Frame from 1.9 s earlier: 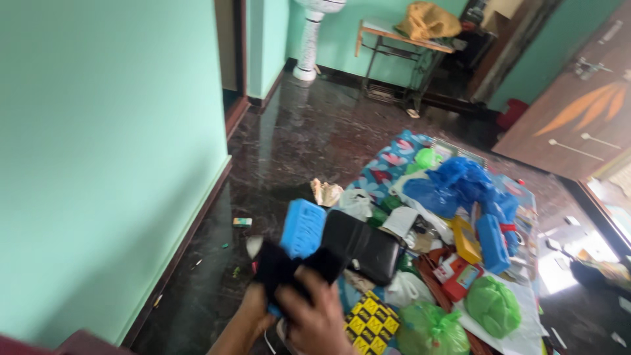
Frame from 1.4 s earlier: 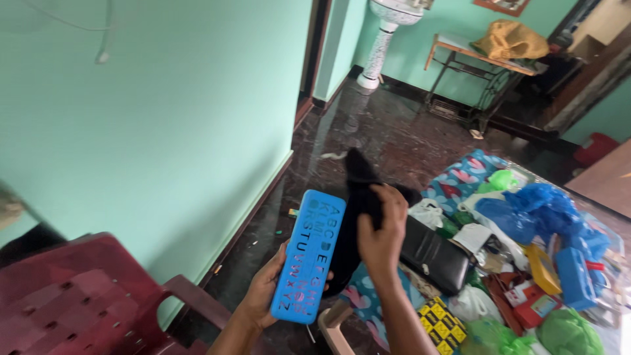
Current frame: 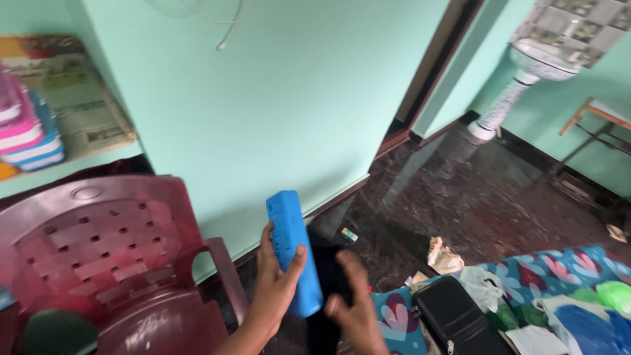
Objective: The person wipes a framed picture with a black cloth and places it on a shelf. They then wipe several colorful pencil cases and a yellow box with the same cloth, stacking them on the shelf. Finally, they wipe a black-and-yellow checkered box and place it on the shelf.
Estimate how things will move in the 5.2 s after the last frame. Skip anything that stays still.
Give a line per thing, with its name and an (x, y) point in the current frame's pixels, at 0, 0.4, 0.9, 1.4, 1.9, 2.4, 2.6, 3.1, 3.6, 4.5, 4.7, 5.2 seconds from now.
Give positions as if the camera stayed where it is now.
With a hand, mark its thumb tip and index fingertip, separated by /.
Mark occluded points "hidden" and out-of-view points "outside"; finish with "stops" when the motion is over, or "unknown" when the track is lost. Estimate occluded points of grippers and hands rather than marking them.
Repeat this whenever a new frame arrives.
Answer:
black cloth: (327, 286) (327, 322) (304, 336) (251, 337) outside outside outside (256, 341) (262, 340) (254, 338) (251, 338) (250, 341)
blue alphabet stencil pencil case: (294, 253) (329, 244) (269, 272) (235, 285) (193, 307) (241, 281) (250, 277) (258, 261) (260, 262) (256, 255) stops
pink plastic pieces: hidden hidden hidden (274, 295) (204, 326) (166, 303) (200, 294) (242, 274) (250, 276) (230, 266) (232, 274) (228, 285)
left hand: (300, 247)/(276, 223) (299, 264)/(293, 227) (244, 300)/(257, 243) (180, 326)/(199, 262) (166, 258)/(188, 271) (147, 300)/(145, 285) (168, 317)/(167, 303) (228, 265)/(242, 254) (243, 294)/(246, 265) (224, 273)/(224, 250) (226, 288)/(233, 260) (212, 292)/(231, 270)
right hand: (320, 301)/(341, 256) (360, 304)/(364, 272) (318, 295)/(311, 271) (262, 316)/(274, 283) (257, 318)/(245, 296) (273, 308)/(264, 288) (281, 308)/(273, 286) (287, 296)/(282, 277) (288, 298)/(290, 276) (277, 297)/(288, 273) (272, 298)/(285, 273) (275, 300)/(286, 279)

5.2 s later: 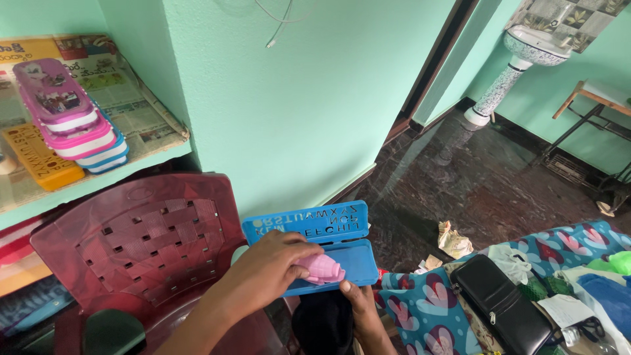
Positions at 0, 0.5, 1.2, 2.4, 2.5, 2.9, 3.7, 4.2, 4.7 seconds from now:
black cloth: (321, 321) (319, 327) (325, 317) (375, 278) (367, 289) (356, 309) (317, 326) (296, 333) (314, 335)
blue alphabet stencil pencil case: (314, 245) (299, 258) (320, 243) (382, 223) (370, 228) (349, 237) (322, 247) (301, 252) (310, 250)
pink plastic pieces: (320, 268) (327, 277) (266, 223) (317, 252) (327, 270) (329, 235) (309, 252) (297, 263) (325, 277)
left hand: (307, 275)/(321, 255) (314, 297)/(330, 262) (266, 223)/(272, 207) (323, 252)/(325, 244) (334, 271)/(335, 256) (334, 238)/(328, 206) (303, 245)/(316, 229) (303, 289)/(309, 243) (330, 299)/(335, 261)
right hand: (346, 282)/(342, 264) (338, 291)/(337, 263) (361, 275)/(349, 277) (387, 237)/(403, 223) (388, 246)/(392, 235) (374, 275)/(374, 257) (338, 291)/(350, 271) (319, 301)/(333, 278) (337, 299)/(342, 274)

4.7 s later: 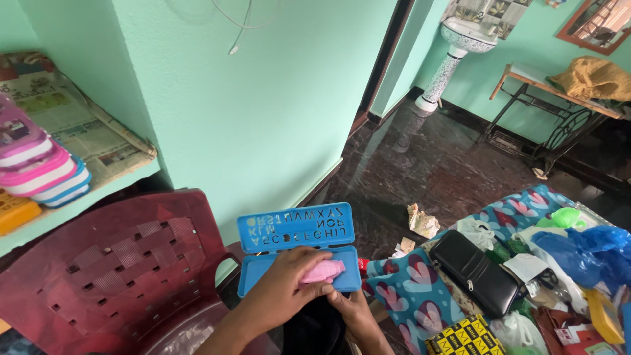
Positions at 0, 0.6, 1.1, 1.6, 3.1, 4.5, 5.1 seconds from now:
black cloth: (315, 329) (325, 327) (331, 324) (333, 320) (243, 304) (263, 300) (492, 354)
blue alphabet stencil pencil case: (299, 248) (308, 251) (318, 252) (331, 263) (188, 267) hidden hidden
pink plastic pieces: (321, 270) (339, 268) (320, 275) hidden hidden hidden hidden
left hand: (330, 289)/(328, 254) (339, 273)/(341, 237) (297, 263)/(303, 244) (298, 248)/(302, 247) (162, 315)/(147, 277) (262, 294)/(248, 261) (491, 318)/(485, 317)
right hand: (332, 291)/(332, 266) (349, 299)/(344, 272) (358, 290)/(350, 272) (372, 279)/(347, 268) (259, 246)/(237, 256) (264, 266)/(272, 243) (512, 353)/(508, 335)

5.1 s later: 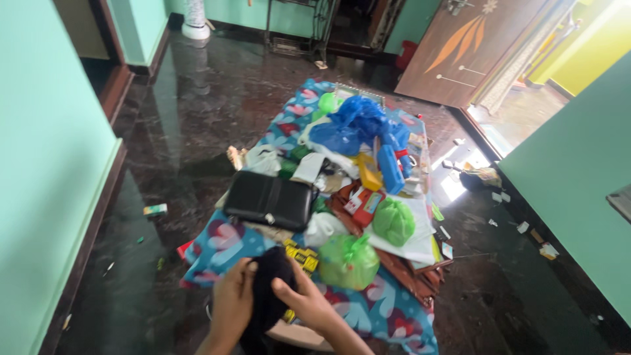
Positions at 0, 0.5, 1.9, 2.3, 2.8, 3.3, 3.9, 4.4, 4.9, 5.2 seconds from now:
black cloth: (268, 291) (357, 214) (338, 190) (314, 168) (252, 231) (152, 294) outside outside outside hidden
yellow pencil case: (368, 171) (368, 171) (334, 183) (289, 203) (198, 215) (104, 273) outside outside hidden hidden
left hand: (252, 263)/(253, 262) (335, 228)/(331, 211) (311, 191)/(317, 188) (274, 208)/(284, 200) (175, 233)/(200, 214) (83, 289)/(108, 265) outside/(53, 351) outside unknown
right hand: (276, 282)/(284, 258) (368, 199)/(371, 190) (321, 207)/(322, 193) (308, 192)/(308, 177) (262, 219)/(266, 205) (127, 334)/(129, 309) outside outside outside unknown

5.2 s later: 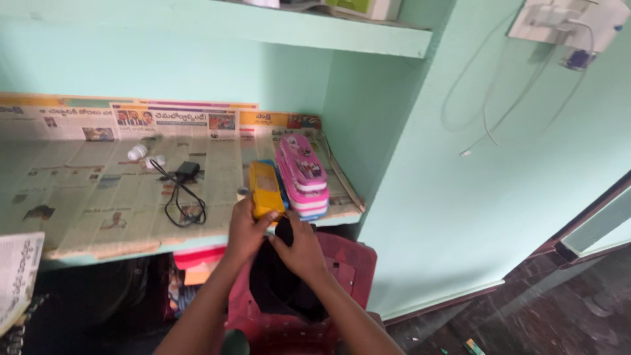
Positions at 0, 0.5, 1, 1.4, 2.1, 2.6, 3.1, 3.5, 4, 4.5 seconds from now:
black cloth: (281, 276) (309, 306) outside outside hidden hidden outside outside outside outside
left hand: (277, 215)/(256, 190) (277, 209)/(255, 185) outside outside outside outside outside outside outside outside
right hand: (272, 238)/(290, 208) (303, 274)/(314, 247) outside/(514, 353) outside unknown

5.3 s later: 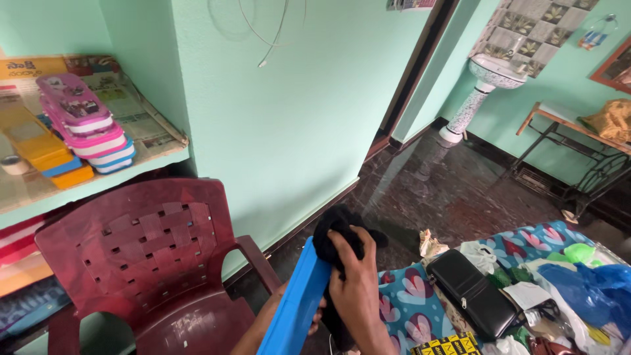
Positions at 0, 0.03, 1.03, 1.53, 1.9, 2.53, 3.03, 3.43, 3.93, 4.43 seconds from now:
black cloth: (342, 237) (339, 236) (218, 317) (146, 265) (99, 249) (205, 241) (380, 328) outside outside (477, 288)
blue pencil case with round emblem: (295, 301) (294, 300) (149, 301) (65, 180) (65, 126) hidden hidden hidden hidden hidden
black-and-yellow checkered box: (446, 346) (446, 346) (446, 346) (446, 346) (446, 346) (446, 346) (446, 346) outside outside (420, 302)
left hand: (294, 285)/(309, 284) (293, 286)/(308, 284) (122, 302)/(123, 284) (81, 209)/(40, 187) (76, 130)/(46, 114) (205, 267)/(203, 243) (364, 320)/(364, 315) outside outside (433, 314)/(423, 281)
right hand: (337, 274)/(330, 237) (338, 274)/(331, 236) (223, 340)/(214, 300) (114, 220)/(131, 205) (89, 243)/(103, 223) (210, 234)/(214, 227) outside/(407, 327) outside outside (473, 311)/(477, 291)

